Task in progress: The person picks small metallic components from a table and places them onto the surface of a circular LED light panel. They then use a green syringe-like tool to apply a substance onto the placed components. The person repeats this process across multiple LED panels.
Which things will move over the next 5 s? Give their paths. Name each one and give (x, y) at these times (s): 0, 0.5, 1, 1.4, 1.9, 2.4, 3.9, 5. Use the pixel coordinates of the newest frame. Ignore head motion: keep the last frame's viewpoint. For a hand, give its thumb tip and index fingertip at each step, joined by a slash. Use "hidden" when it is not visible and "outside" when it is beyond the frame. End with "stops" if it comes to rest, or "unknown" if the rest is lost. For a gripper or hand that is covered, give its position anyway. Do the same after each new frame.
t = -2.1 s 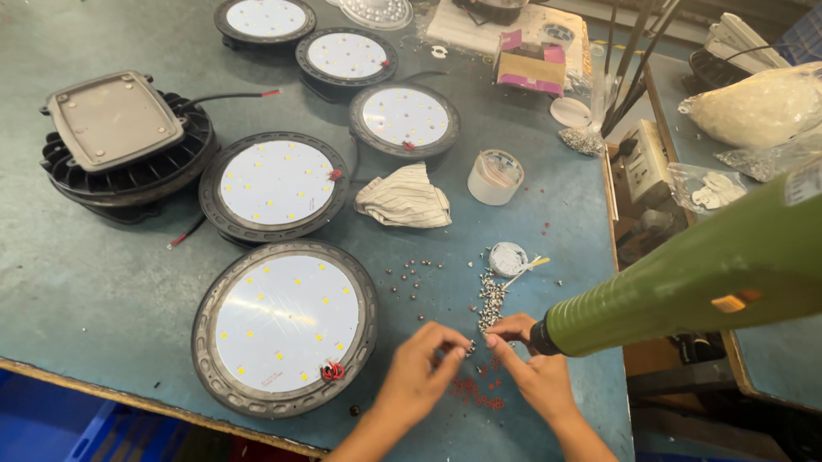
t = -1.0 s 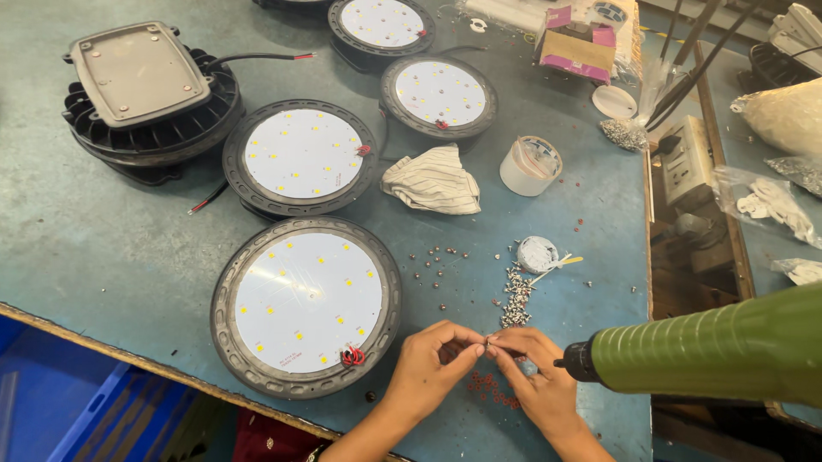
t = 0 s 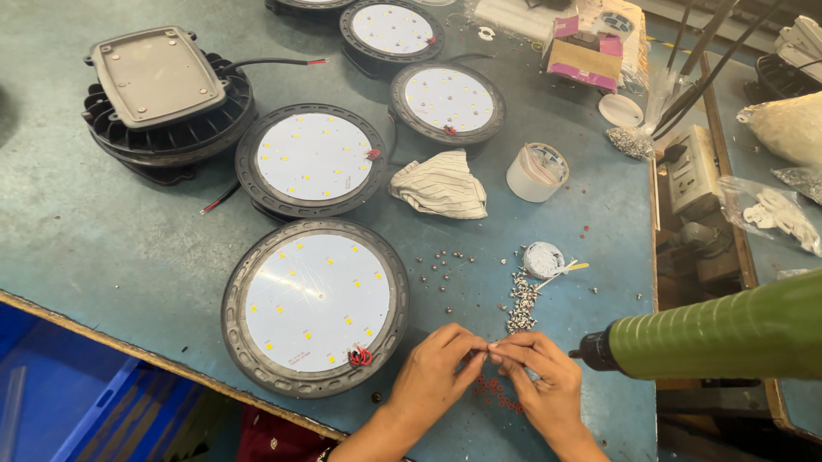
small silver screw: (489, 349) (489, 349) (485, 351) (484, 350) (480, 323) (467, 276) hidden hidden
left hand: (481, 358)/(480, 347) (479, 356)/(479, 345) (482, 358)/(478, 350) (476, 358)/(473, 351) (478, 359)/(477, 353) (491, 371)/(497, 353) (487, 360)/(487, 348) (486, 357)/(485, 347)
right hand: (500, 355)/(494, 345) (501, 356)/(495, 345) (496, 359)/(492, 348) (494, 362)/(493, 350) (489, 335)/(488, 321) (474, 283)/(471, 272) (515, 342)/(513, 324) (510, 356)/(506, 347)

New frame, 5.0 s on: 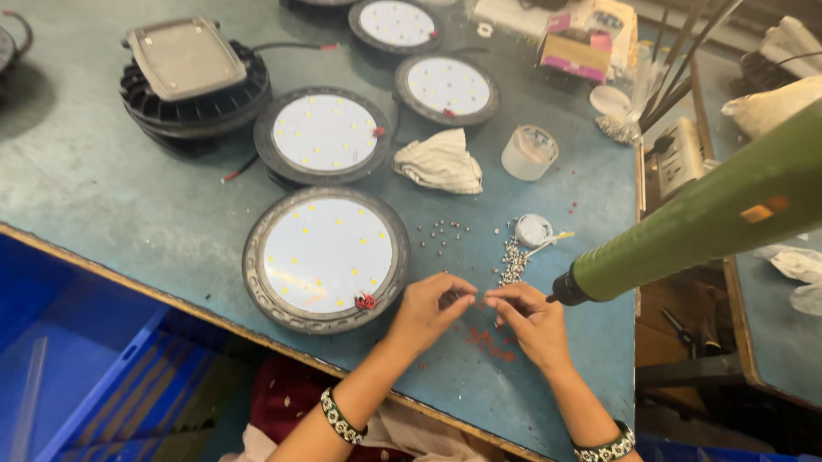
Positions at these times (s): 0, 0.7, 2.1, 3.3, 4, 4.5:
small silver screw: (474, 295) (481, 297) (440, 221) hidden hidden hidden
left hand: (471, 299)/(470, 290) (474, 298)/(476, 289) (468, 305)/(468, 296) (472, 315)/(475, 308) (462, 294)/(465, 283) (458, 292)/(463, 282)
right hand: (494, 301)/(490, 295) (488, 304)/(485, 298) (444, 227)/(442, 219) (459, 209)/(455, 192) (503, 301)/(507, 296) (471, 300)/(470, 293)

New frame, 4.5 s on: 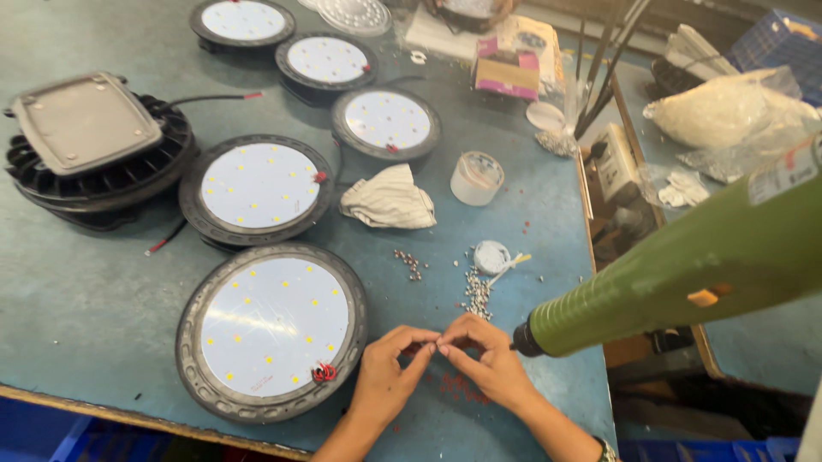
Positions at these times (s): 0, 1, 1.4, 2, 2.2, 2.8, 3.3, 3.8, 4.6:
small silver screw: (437, 341) (454, 275) (415, 244) hidden hidden hidden hidden hidden hidden
left hand: (431, 347)/(435, 334) (446, 360)/(450, 348) (441, 361)/(445, 353) (466, 409)/(476, 381) (447, 383)/(461, 377) (443, 369)/(457, 355) (442, 356)/(445, 346) (446, 360)/(450, 348) (441, 364)/(454, 341)
right hand: (445, 351)/(443, 344) (460, 284)/(459, 273) (425, 258)/(419, 242) (554, 386)/(546, 360) (669, 314)/(673, 293) (511, 337)/(511, 324) (495, 354)/(492, 338) (465, 366)/(465, 359) (465, 352)/(468, 341)

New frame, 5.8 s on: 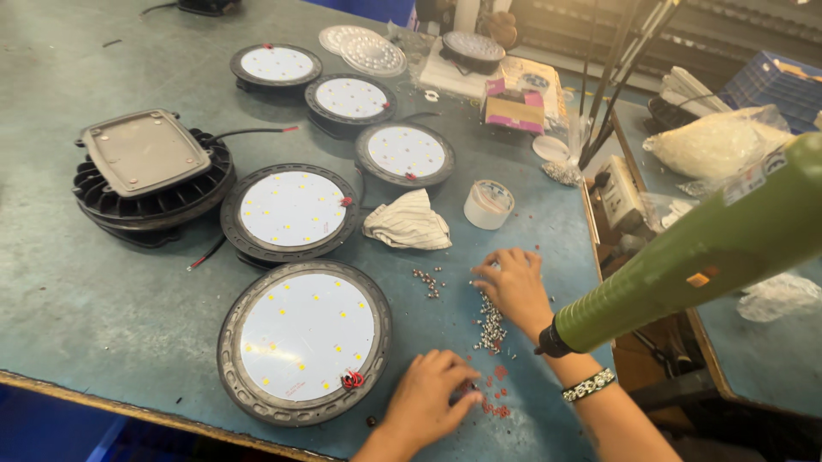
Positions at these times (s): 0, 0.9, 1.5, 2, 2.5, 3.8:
small silver screw: hidden hidden (458, 346) (454, 351) (445, 352) (446, 273)
left hand: (473, 401)/(471, 382) (466, 366)/(468, 358) (450, 360)/(456, 351) (442, 357)/(447, 349) (433, 357)/(437, 348) (452, 367)/(454, 357)
right hand: (479, 286)/(477, 274) (495, 332)/(494, 326) (477, 348)/(478, 340) (464, 356)/(462, 349) (459, 354)/(457, 346) (447, 277)/(451, 271)

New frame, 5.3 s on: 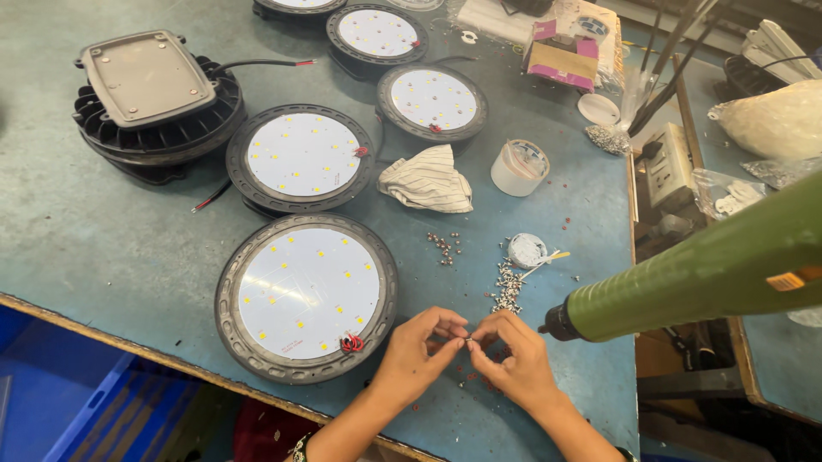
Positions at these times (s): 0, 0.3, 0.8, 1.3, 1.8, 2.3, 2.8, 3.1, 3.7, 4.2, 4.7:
small silver screw: (465, 338) (466, 339) (465, 342) (478, 335) (470, 256) hidden hidden hidden hidden hidden hidden
left hand: (458, 344)/(460, 322) (459, 343)/(461, 321) (460, 343)/(464, 323) (462, 346)/(469, 328) (458, 349)/(464, 329) (461, 366)/(464, 361) (461, 375)/(462, 362) (452, 375)/(444, 369) (451, 357)/(455, 346) (450, 349)/(449, 343) (460, 338)/(459, 330)
right hand: (471, 347)/(478, 337) (470, 347)/(479, 340) (469, 350)/(476, 343) (482, 339)/(487, 329) (471, 257)/(472, 254) (455, 305)/(454, 288) (452, 308)/(451, 297) (455, 309)/(455, 293) (470, 299)/(469, 289) (457, 322)/(460, 316) (483, 324)/(480, 315)

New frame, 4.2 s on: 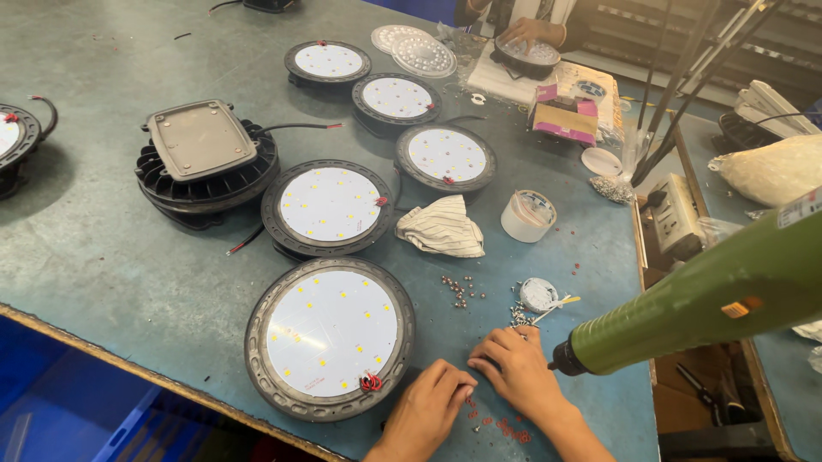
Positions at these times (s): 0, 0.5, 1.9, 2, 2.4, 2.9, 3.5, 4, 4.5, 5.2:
small silver screw: hidden (485, 373) (475, 377) (475, 376) (483, 372) (476, 284) hidden hidden hidden hidden
pile of small red washers: (501, 425) (501, 425) (501, 425) (501, 425) (501, 425) (501, 425) (501, 425) (501, 425) (508, 410) (516, 393)
left hand: (467, 391)/(466, 385) (477, 380)/(476, 372) (470, 379)/(472, 374) (469, 379)/(473, 373) (474, 381)/(476, 369) (483, 398)/(481, 389) (469, 376)/(473, 369) (485, 381)/(491, 373) (379, 411)/(379, 398) (279, 367)/(276, 364)
right hand: (473, 364)/(477, 358) (499, 367)/(496, 358) (485, 385)/(481, 377) (484, 384)/(482, 375) (490, 380)/(489, 367) (483, 290)/(481, 282) (509, 382)/(511, 362) outside/(478, 436) (447, 455)/(472, 373) (511, 441)/(506, 423)

